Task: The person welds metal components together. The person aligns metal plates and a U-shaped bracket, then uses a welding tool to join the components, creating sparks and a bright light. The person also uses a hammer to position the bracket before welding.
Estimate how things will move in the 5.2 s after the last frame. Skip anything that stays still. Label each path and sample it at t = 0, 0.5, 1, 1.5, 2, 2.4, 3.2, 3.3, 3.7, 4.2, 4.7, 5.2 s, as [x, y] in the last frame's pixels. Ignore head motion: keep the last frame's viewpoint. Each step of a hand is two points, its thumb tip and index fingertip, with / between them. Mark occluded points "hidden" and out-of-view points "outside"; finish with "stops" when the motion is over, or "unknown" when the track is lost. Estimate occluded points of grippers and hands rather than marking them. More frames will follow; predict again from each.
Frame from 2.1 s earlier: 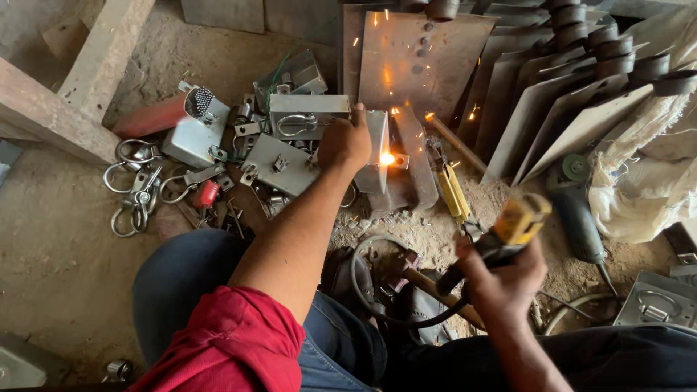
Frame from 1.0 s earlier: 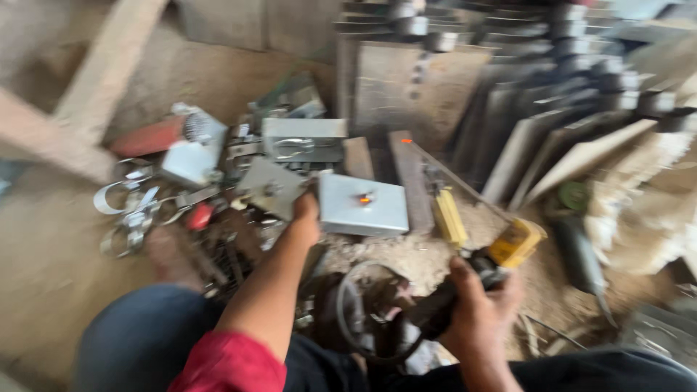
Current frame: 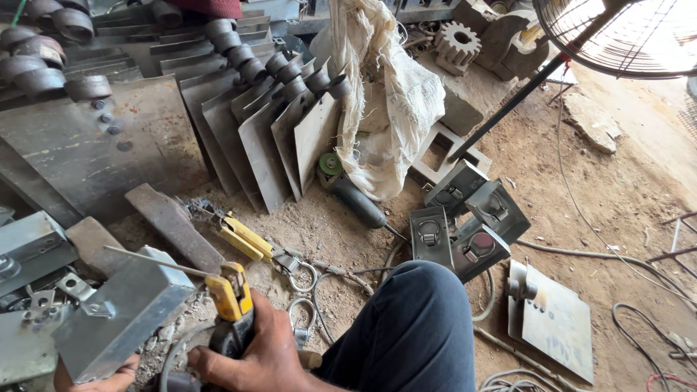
yellow and black welding electrode holder: [233, 320] [229, 323] [247, 312] [240, 322] [254, 309] [245, 316] [251, 312] [246, 313] [250, 311] [248, 317] [251, 315] [254, 301]
gray metal box with a center lug: [123, 314] [127, 319] [146, 302] [154, 294] stops
left hand: [76, 326]/[95, 318] [71, 346]/[92, 332] [145, 335]/[139, 319] [94, 326]/[118, 328] [97, 323]/[122, 323] [98, 323]/[120, 326] [105, 324]/[127, 326] [108, 329]/[130, 327] [104, 323]/[122, 325] [96, 336]/[122, 335] [93, 341]/[124, 337] [92, 322]/[120, 324]
right hand: [193, 357]/[214, 293] [186, 356]/[210, 304] [212, 345]/[220, 315] [212, 354]/[230, 329] [227, 342]/[244, 330] [217, 346]/[235, 327] [224, 341]/[241, 328] [226, 342]/[238, 330] [226, 341]/[241, 326] [223, 347]/[236, 335] [229, 345]/[241, 336] [232, 328]/[244, 314]

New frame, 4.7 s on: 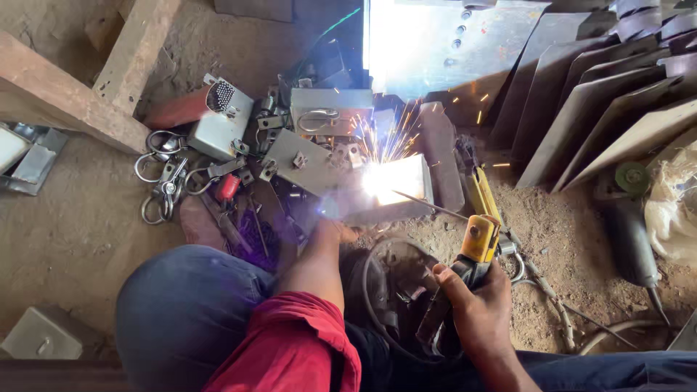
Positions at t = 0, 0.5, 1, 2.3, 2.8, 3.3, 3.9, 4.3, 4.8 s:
yellow and black welding electrode holder: [473, 261] [481, 252] [473, 249] [479, 248] [476, 247] [475, 249] [474, 249] [507, 245] [501, 243]
gray metal box with a center lug: [384, 189] [381, 190] [381, 190] [403, 173] stops
left hand: [335, 194]/[350, 205] [340, 181]/[352, 195] [344, 183]/[353, 195] [352, 186]/[369, 183] stops
right hand: [442, 270]/[452, 271] [450, 259]/[464, 255] [440, 258]/[455, 253] [446, 253]/[468, 258] [445, 254]/[465, 251] [443, 255]/[465, 257] [440, 254]/[463, 254] [472, 240]/[491, 246] [464, 242]/[482, 250]

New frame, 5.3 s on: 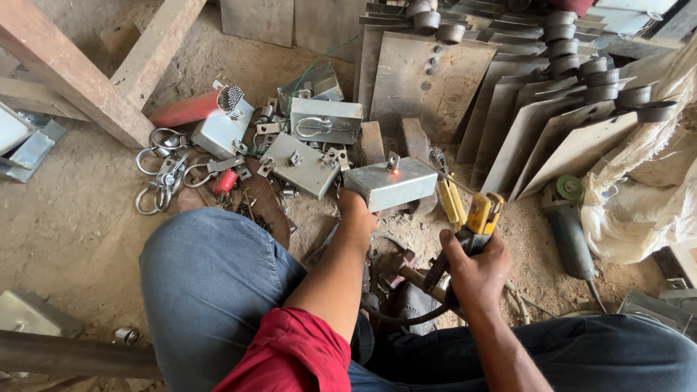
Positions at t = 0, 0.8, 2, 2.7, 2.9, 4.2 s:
yellow and black welding electrode holder: [476, 234] [458, 235] [493, 234] [456, 239] [455, 236] [449, 239]
gray metal box with a center lug: [390, 183] [390, 183] [386, 163] stops
left hand: [341, 187]/[358, 186] [340, 188]/[357, 187] [353, 147]/[361, 175] [353, 159]/[362, 175] [355, 160]/[363, 172] [354, 165]/[360, 179]
right hand: [444, 236]/[459, 240] [430, 240]/[447, 244] [459, 228]/[475, 240] [427, 242]/[448, 248] [426, 239]/[446, 247] [421, 244]/[443, 245]

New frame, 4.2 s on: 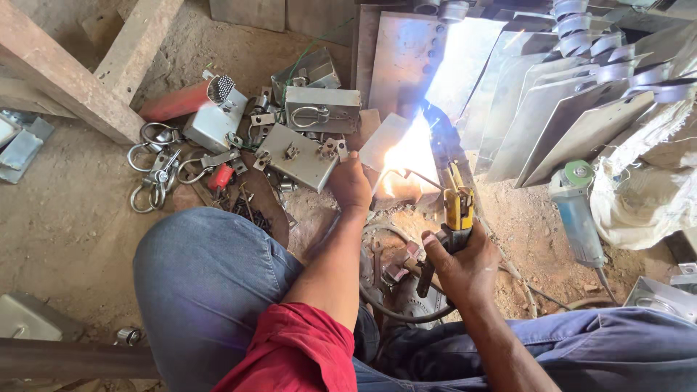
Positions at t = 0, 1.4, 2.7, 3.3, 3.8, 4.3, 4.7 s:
yellow and black welding electrode holder: [455, 230] [457, 230] [501, 224] [486, 215] [465, 205] [457, 214] [459, 216]
gray metal box with a center lug: [384, 150] [384, 150] [391, 148] [399, 152] stops
left hand: [355, 154]/[362, 169] [355, 152]/[363, 169] [349, 138]/[366, 148] [352, 130]/[356, 153] [411, 261]/[408, 253] [432, 266]/[427, 265] [438, 264]/[434, 246]
right hand: [426, 236]/[448, 236] [429, 234]/[451, 241] [468, 217]/[483, 224] [455, 212]/[470, 221] [436, 206]/[454, 206] [429, 219]/[450, 214] [430, 221]/[452, 220]

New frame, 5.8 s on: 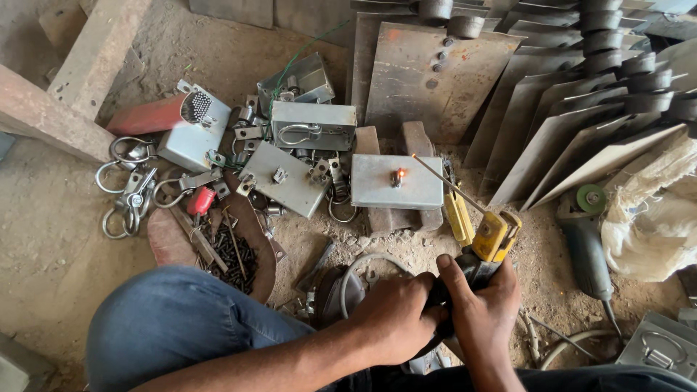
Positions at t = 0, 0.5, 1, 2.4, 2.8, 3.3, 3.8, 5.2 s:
yellow and black welding electrode holder: [481, 261] [477, 249] [480, 258] [487, 246] [484, 242] [481, 241] [485, 243] [509, 252]
left hand: [442, 316]/[430, 300] [436, 299]/[427, 288] [361, 305]/[353, 289] [242, 217]/[239, 215] [231, 224]/[237, 219] [233, 221]/[232, 218] [236, 223]/[235, 216] [315, 278]/[314, 277]
right hand: [444, 259]/[464, 263] [435, 271]/[454, 264] [434, 270]/[452, 268] [446, 257]/[463, 256] [442, 254]/[459, 251] [440, 254]/[457, 251] [443, 256]/[462, 250] [462, 257]/[481, 252]

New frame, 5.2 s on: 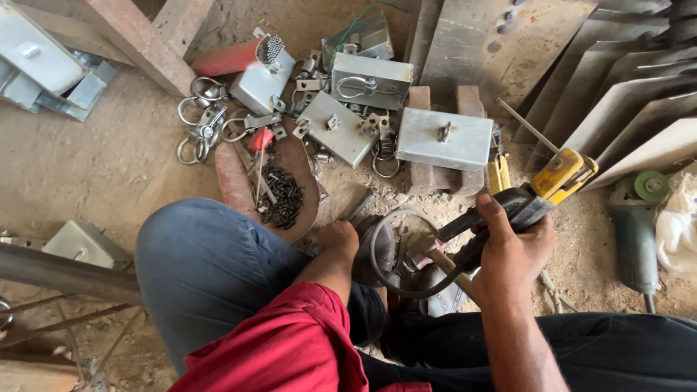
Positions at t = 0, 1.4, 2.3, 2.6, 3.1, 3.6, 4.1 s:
yellow and black welding electrode holder: [534, 200] [535, 208] [597, 142] [504, 168] [480, 180] [468, 190] [461, 190]
left hand: [344, 230]/[343, 230] [349, 229]/[344, 227] [395, 164]/[394, 167] [403, 165]/[395, 162] [399, 164]/[391, 165] [398, 162]/[388, 164] [399, 165]/[386, 168]
right hand: [484, 201]/[505, 200] [486, 207]/[505, 209] [538, 166]/[567, 160] [458, 189]/[481, 188] [441, 200]/[469, 196] [434, 208]/[459, 210] [427, 208]/[454, 210]

